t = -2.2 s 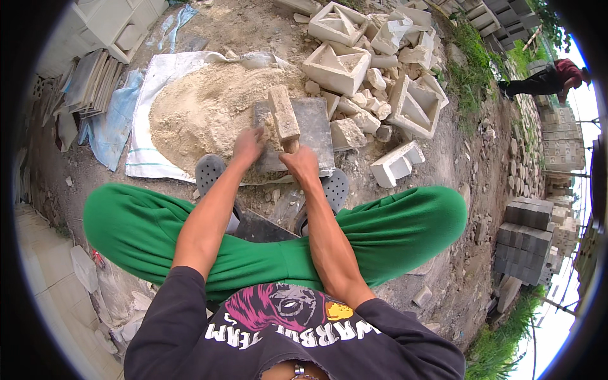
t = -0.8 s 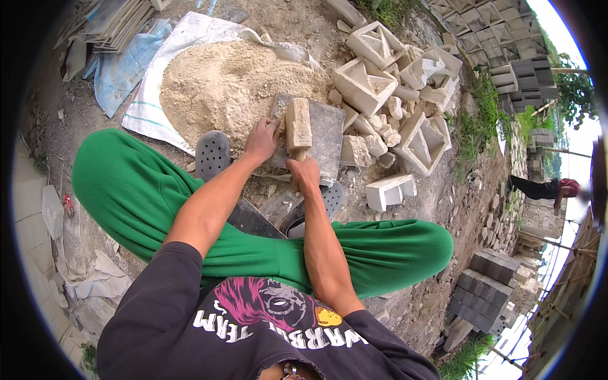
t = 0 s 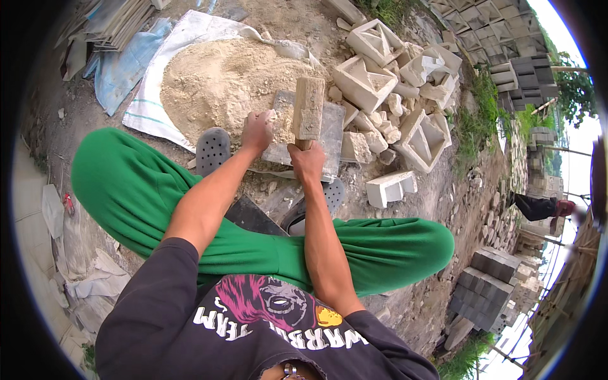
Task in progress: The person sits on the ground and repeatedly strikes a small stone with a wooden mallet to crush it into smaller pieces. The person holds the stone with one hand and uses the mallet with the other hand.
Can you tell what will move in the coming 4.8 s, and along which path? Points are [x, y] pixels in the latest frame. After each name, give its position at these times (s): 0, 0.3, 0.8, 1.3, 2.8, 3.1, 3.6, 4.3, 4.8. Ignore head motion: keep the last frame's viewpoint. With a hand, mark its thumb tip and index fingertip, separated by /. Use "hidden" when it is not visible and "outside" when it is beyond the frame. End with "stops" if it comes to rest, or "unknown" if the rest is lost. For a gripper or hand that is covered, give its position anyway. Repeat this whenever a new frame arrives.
wooden mallet: [309, 111] [300, 114] [296, 112] [299, 115] [302, 116] [310, 99] [312, 96] [306, 114] [313, 110]
small beige stone: [270, 116] [245, 107] [242, 112] stops
left hand: [270, 126]/[270, 112] [255, 118]/[250, 104] [253, 124]/[249, 109] stops
right hand: [293, 148]/[298, 150] [291, 151]/[297, 154] [289, 152]/[294, 153] [290, 153]/[296, 154] [292, 152]/[299, 156] [290, 137]/[294, 141] [291, 135]/[296, 140] [290, 148]/[296, 152] [293, 145]/[300, 147]

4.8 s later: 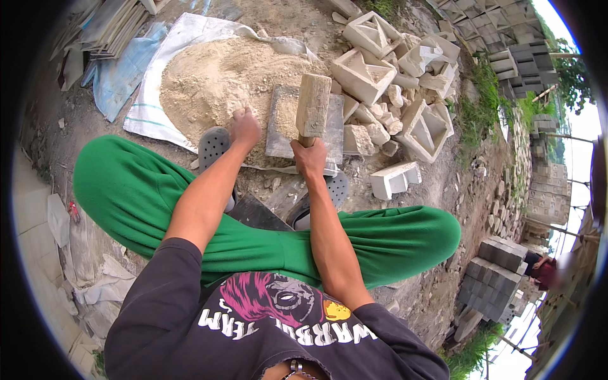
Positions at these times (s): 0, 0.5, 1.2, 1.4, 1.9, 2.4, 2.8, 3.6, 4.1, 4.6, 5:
wooden mallet: [313, 107] [308, 107] [298, 119] [313, 118] [327, 127] [326, 127] [322, 126] [322, 126] [319, 125] [322, 126] [313, 118]
left hand: [253, 122]/[245, 108] [252, 121]/[244, 108] [257, 121]/[244, 107] [268, 118]/[263, 101] [290, 119]/[290, 116] [287, 115]/[285, 110] [278, 109]/[271, 112] [276, 154]/[278, 151] [277, 114]/[275, 110] [274, 143]/[278, 140] [258, 123]/[255, 105]
right hand: [294, 143]/[301, 145] [293, 144]/[301, 145] [292, 154]/[300, 158] [298, 153]/[305, 160] [308, 157]/[309, 164] [303, 155]/[305, 163] [298, 154]/[298, 162] [296, 152]/[297, 161] [294, 154]/[298, 159] [295, 154]/[297, 159] [295, 150]/[301, 151]

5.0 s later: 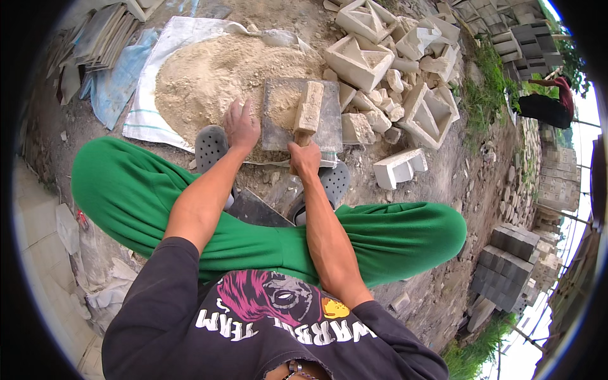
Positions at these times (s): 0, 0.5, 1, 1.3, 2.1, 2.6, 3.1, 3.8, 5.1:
wooden mallet: [309, 109] [313, 105] [301, 84] [294, 91] [301, 91] [318, 97] [294, 106] [307, 95] [283, 97]
left hand: [252, 119]/[248, 101] [272, 125]/[272, 112] [280, 135]/[273, 116] [278, 135]/[274, 116] [279, 127]/[269, 106] [284, 119]/[282, 97] [271, 117]/[271, 109] [272, 118]/[271, 111] [264, 126]/[263, 118]
right hand: [291, 143]/[299, 144] [296, 139]/[301, 140] [288, 123]/[293, 127] [288, 126]/[295, 130] [290, 132]/[298, 132] [302, 135]/[307, 138] [286, 142]/[294, 143] [291, 133]/[298, 137] [280, 138]/[290, 144]

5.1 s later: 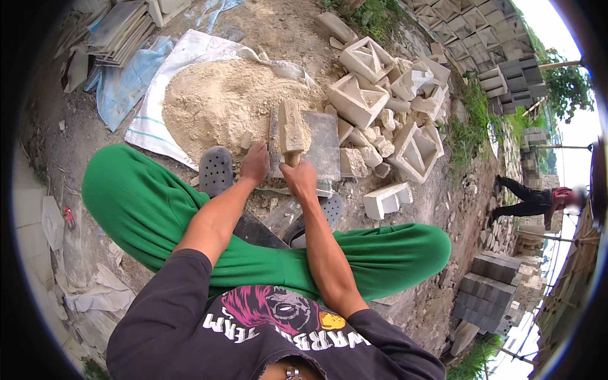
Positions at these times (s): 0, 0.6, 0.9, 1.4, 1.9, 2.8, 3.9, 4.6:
wooden mallet: [291, 127] [320, 134] [335, 149] [332, 128] [268, 136] [287, 139] [344, 143] [321, 155]
square grey slab: [304, 143] [305, 144] [302, 141] [294, 133] [267, 93] [274, 98] [303, 137] [302, 152]
left hand: [267, 152]/[267, 145] [273, 151]/[267, 163] [272, 142]/[268, 157] [264, 134]/[263, 148] [230, 105]/[238, 112] [236, 108]/[240, 113] [275, 140]/[271, 149] [252, 140]/[239, 126]
right hand: [284, 165]/[292, 172] [301, 165]/[304, 172] [314, 169]/[312, 176] [306, 156]/[306, 163] [264, 169]/[273, 167] [269, 166]/[276, 163] [315, 160]/[313, 166] [297, 174]/[297, 183]

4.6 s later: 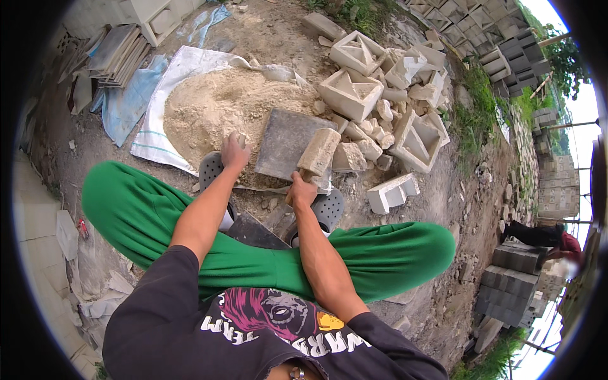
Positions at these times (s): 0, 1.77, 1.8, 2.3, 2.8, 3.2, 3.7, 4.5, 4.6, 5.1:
wooden mallet: [318, 153] [312, 148] [311, 147] [319, 148] [319, 148] [320, 149] [312, 141] [301, 138] [312, 131] [297, 132]
small beige stone: [240, 141] [278, 148] [277, 148] [271, 144] [278, 139] [276, 142] stops
left hand: [250, 145]/[236, 132] [280, 158]/[274, 141] [279, 157]/[274, 141] [278, 151]/[264, 139] [278, 144]/[277, 134] [276, 141]/[274, 135] [278, 142]/[276, 143] stops
right hand: [296, 174]/[298, 183] [299, 177]/[314, 180] [298, 177]/[312, 180] [292, 171]/[296, 178] [291, 170]/[297, 174] [297, 171]/[303, 176] [287, 167]/[292, 171] [288, 169]/[293, 172] [292, 161]/[297, 165] [284, 165]/[290, 168]

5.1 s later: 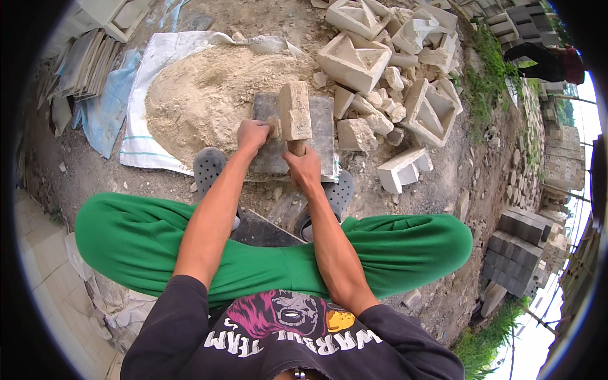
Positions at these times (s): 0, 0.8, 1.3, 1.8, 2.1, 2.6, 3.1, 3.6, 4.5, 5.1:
wooden mallet: [295, 113] [306, 112] [307, 110] [310, 105] [288, 118] [290, 120] [285, 122] [284, 119] [299, 120] [289, 115]
small beige stone: [273, 126] [272, 127] [270, 127] [270, 128] [269, 127] [271, 126] [268, 125] [260, 125] [263, 127] [265, 130]
left hand: [271, 127]/[270, 128] [270, 127]/[270, 127] [268, 128]/[268, 127] [270, 127]/[269, 127] [270, 127]/[270, 126] [269, 125]/[270, 126] [268, 125]/[268, 124] [257, 123]/[256, 123] [258, 129]/[260, 120] [265, 129]/[257, 126]
right hand: [284, 153]/[291, 154] [283, 152]/[290, 152] [283, 148]/[289, 152] [286, 146]/[290, 154] [282, 158]/[289, 162] [284, 158]/[290, 162] [279, 159]/[286, 163] [272, 159]/[278, 163] [283, 149]/[285, 155] [282, 153]/[291, 146]

